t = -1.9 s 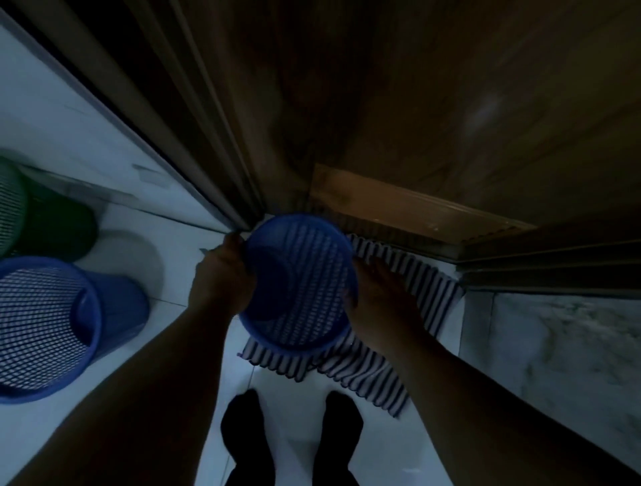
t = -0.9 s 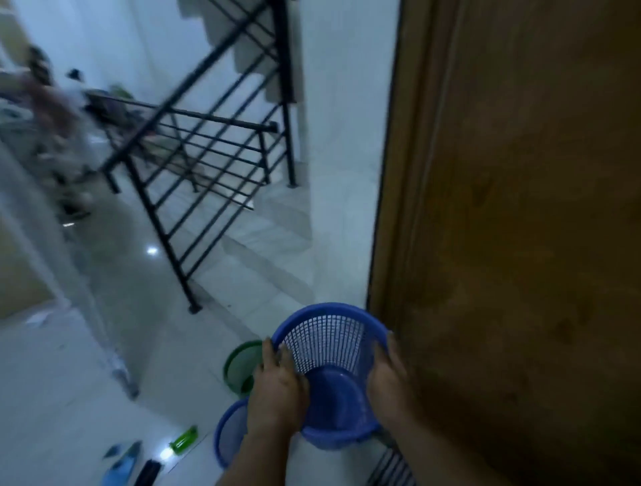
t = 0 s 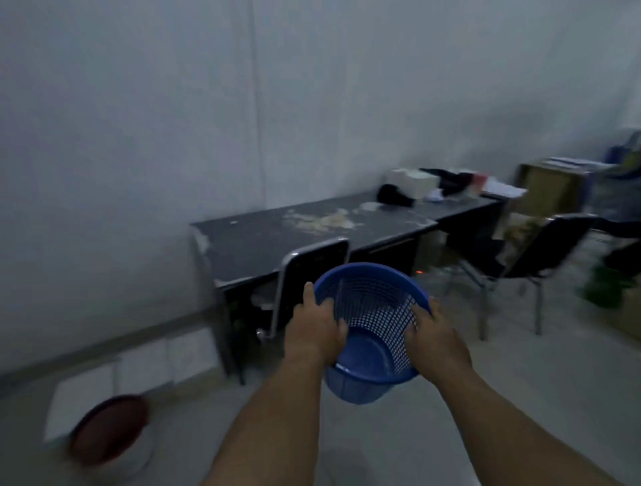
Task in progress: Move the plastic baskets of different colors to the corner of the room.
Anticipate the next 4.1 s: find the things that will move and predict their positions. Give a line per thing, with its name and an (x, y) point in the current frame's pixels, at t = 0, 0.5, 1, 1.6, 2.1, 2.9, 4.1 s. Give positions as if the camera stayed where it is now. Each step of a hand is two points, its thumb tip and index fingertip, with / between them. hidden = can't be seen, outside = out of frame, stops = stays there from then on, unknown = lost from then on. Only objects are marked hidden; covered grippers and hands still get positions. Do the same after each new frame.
blue plastic basket: (368, 333) (196, 357) (84, 430) outside outside (8, 466) outside
left hand: (342, 318)/(330, 301) (161, 354)/(146, 355) (22, 437)/(2, 449) outside outside outside outside
right hand: (410, 324)/(414, 302) (229, 318)/(228, 297) (115, 374)/(108, 363) outside outside (23, 451)/(28, 441) outside

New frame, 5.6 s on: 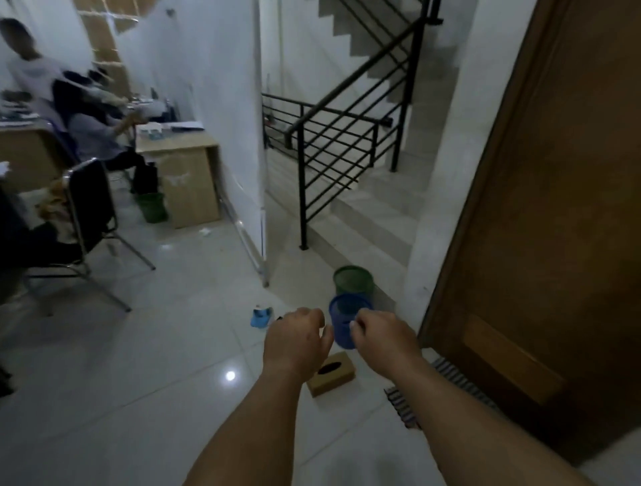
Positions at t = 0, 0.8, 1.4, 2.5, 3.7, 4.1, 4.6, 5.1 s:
blue plastic basket: (349, 318) (349, 318) (349, 318) (336, 259) outside hidden hidden hidden
left hand: (331, 319)/(320, 325) (349, 251)/(343, 250) (343, 292)/(339, 292) (327, 251)/(321, 251) outside unknown
right hand: (356, 318)/(365, 332) (371, 247)/(372, 253) (364, 296)/(365, 297) (349, 250)/(350, 249) outside unknown

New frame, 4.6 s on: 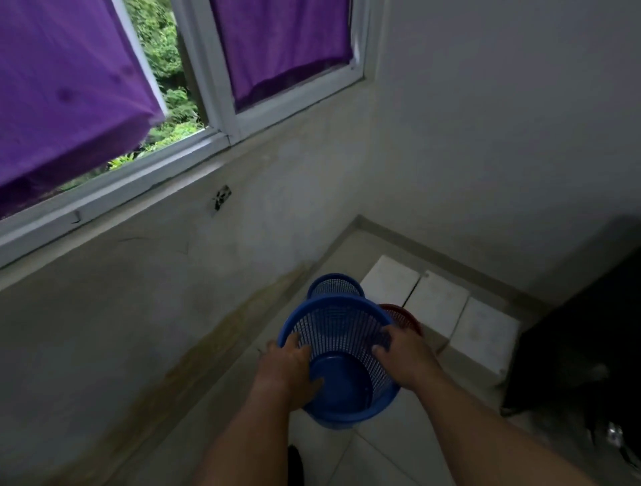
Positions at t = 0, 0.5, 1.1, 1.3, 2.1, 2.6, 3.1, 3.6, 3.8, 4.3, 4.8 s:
blue plastic basket: (340, 361) (320, 350) (329, 358) (331, 357) (331, 365) stops
left hand: (325, 376)/(310, 346) (313, 351)/(306, 340) (325, 370)/(316, 358) (328, 370)/(319, 357) (349, 286)/(344, 274) (515, 305)/(515, 279) unknown
right hand: (373, 343)/(381, 328) (342, 340)/(348, 334) (344, 357)/(350, 349) (346, 359)/(352, 349) (363, 294)/(365, 287) (511, 326)/(535, 308) unknown

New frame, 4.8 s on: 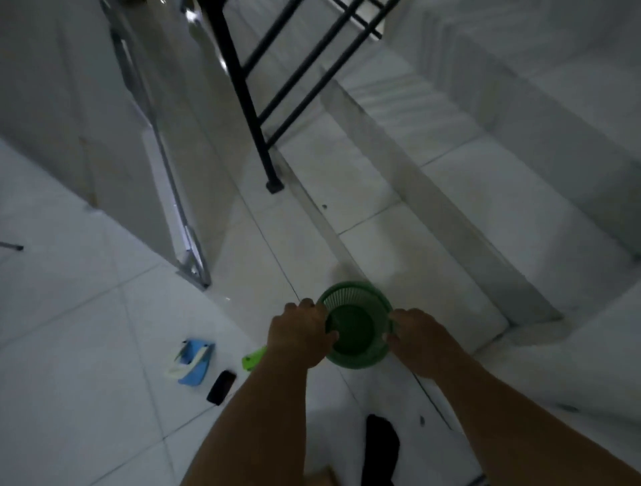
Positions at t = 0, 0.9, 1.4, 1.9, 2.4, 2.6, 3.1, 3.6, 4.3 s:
green plastic basket: (354, 325) (351, 315) (283, 270) outside hidden hidden hidden hidden hidden
left hand: (339, 331)/(322, 309) (336, 306)/(329, 290) (255, 274)/(228, 257) outside unknown
right hand: (385, 331)/(389, 315) (373, 331)/(375, 326) (349, 264)/(339, 234) outside unknown

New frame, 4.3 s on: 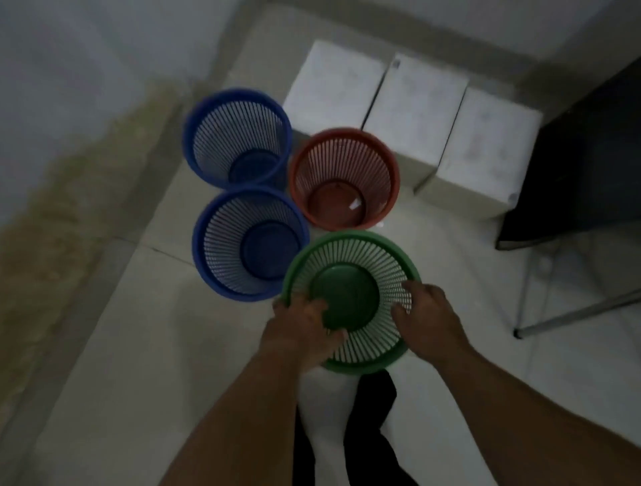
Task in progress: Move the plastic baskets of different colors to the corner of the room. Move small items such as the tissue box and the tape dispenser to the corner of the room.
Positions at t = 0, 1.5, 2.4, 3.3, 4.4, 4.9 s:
green plastic basket: (352, 301) (330, 300) stops
left hand: (346, 329)/(324, 296) (455, 397)/(421, 340) unknown
right hand: (395, 302)/(405, 280) (480, 410)/(486, 349) unknown

